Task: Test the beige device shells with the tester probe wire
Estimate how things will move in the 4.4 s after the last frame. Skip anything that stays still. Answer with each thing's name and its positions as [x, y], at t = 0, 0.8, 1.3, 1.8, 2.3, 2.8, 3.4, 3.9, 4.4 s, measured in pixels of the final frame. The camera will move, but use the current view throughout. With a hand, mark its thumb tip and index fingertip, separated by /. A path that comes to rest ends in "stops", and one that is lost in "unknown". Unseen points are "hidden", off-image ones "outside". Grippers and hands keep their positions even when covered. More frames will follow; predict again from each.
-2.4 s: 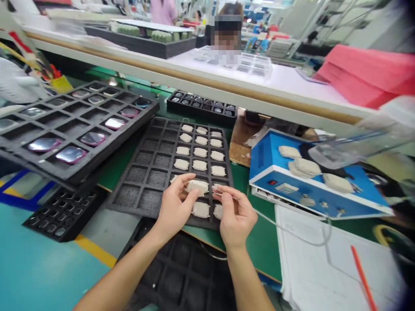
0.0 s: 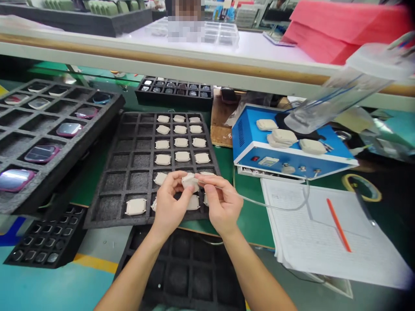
left hand: [195, 186]/[190, 176] [190, 185]/[177, 179] stops

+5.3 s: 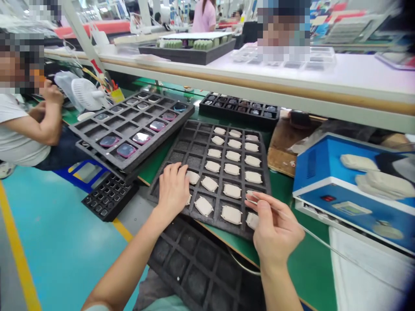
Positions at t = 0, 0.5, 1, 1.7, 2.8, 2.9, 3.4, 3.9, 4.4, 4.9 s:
tester probe wire: [337, 253] [319, 244] [327, 246] [346, 247] [344, 244] [344, 244] [340, 241] [338, 239] [340, 240] [341, 241]
left hand: [186, 177]/[189, 168] [172, 162]/[170, 161] [103, 90]/[97, 97] [249, 191]/[241, 179] [249, 194]/[244, 182] stops
right hand: [260, 199]/[256, 197] [256, 201]/[253, 198] [256, 199]/[252, 198] [266, 196]/[261, 189] [267, 195]/[262, 190] stops

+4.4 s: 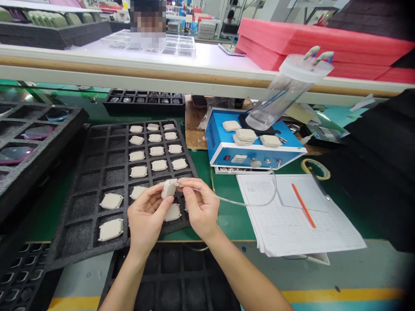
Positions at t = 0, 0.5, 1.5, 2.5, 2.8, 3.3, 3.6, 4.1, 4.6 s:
tester probe wire: [236, 203] [237, 203] [240, 208] [235, 215] [241, 215] [239, 207] [237, 206] stops
beige device shell: [169, 188] [169, 188] [166, 189] [115, 178] stops
beige device shell: outside outside outside outside outside [159, 189] [161, 190] stops
left hand: [175, 197]/[166, 187] [175, 198]/[166, 187] [163, 194]/[158, 184] outside outside [160, 194]/[154, 188] [164, 198]/[158, 191] stops
right hand: [186, 189]/[180, 187] [186, 189]/[180, 187] [186, 191]/[180, 190] [181, 198]/[180, 196] [182, 197]/[180, 195] [183, 192]/[177, 190] stops

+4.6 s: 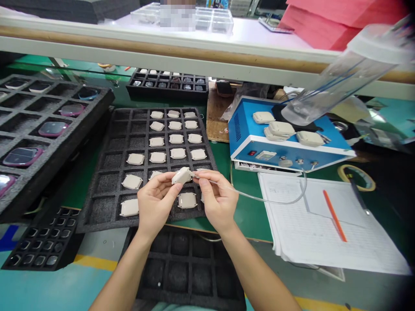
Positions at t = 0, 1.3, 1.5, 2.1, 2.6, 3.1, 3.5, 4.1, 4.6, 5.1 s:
tester probe wire: [263, 200] [260, 196] [261, 196] [261, 195] [260, 197] [259, 195] [258, 195] [263, 209] [256, 206] [259, 206]
beige device shell: [181, 176] [183, 174] [183, 174] [182, 174] [182, 175] [182, 175] [181, 174] [135, 147] stops
left hand: [184, 184]/[178, 176] [186, 182]/[176, 175] [185, 183]/[177, 175] [185, 183]/[177, 175] [185, 183]/[176, 175] [185, 183]/[177, 175] [184, 184]/[177, 175] [128, 147]/[135, 143] unknown

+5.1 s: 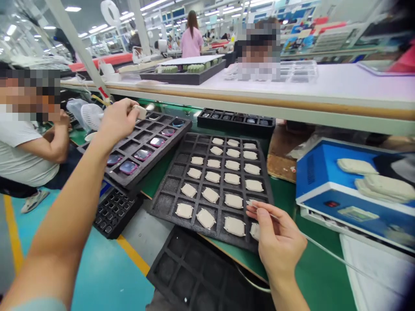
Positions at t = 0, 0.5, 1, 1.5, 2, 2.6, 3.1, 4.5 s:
tester probe wire: [340, 260] [349, 259] [343, 253] [343, 254] [343, 252] [342, 245] stops
beige device shell: [139, 111] [239, 193] [242, 194] stops
left hand: [161, 117]/[158, 118] [242, 197]/[236, 189] [244, 200]/[240, 191] [244, 201]/[240, 191] [245, 202]/[240, 192] [244, 199]/[237, 189] stops
right hand: [259, 208]/[255, 206] [262, 206]/[259, 202] [263, 205]/[258, 201] [262, 205]/[257, 201] [262, 205]/[257, 201] [263, 201]/[258, 196] stops

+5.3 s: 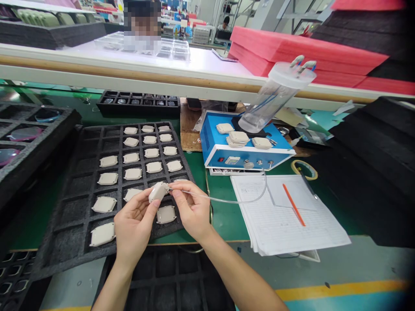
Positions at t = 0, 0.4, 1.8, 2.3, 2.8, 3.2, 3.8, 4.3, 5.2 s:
tester probe wire: [227, 200] [227, 201] [228, 213] [231, 209] [234, 209] [236, 209] [232, 205] [232, 206] [229, 202]
beige device shell: [158, 192] [158, 192] [110, 149] stops
beige device shell: hidden hidden hidden outside outside [145, 205] [146, 198] [146, 198] [160, 190]
left hand: [161, 199]/[155, 190] [162, 199]/[155, 190] [84, 137]/[80, 131] [16, 117]/outside [34, 137]/[42, 122] [157, 197]/[152, 187] stops
right hand: [175, 191]/[170, 189] [175, 191]/[170, 190] [174, 199]/[174, 196] [173, 196]/[173, 195] [180, 192]/[177, 192] [178, 192]/[175, 190] [179, 191]/[175, 190] [179, 192]/[175, 191] [177, 189]/[173, 188]

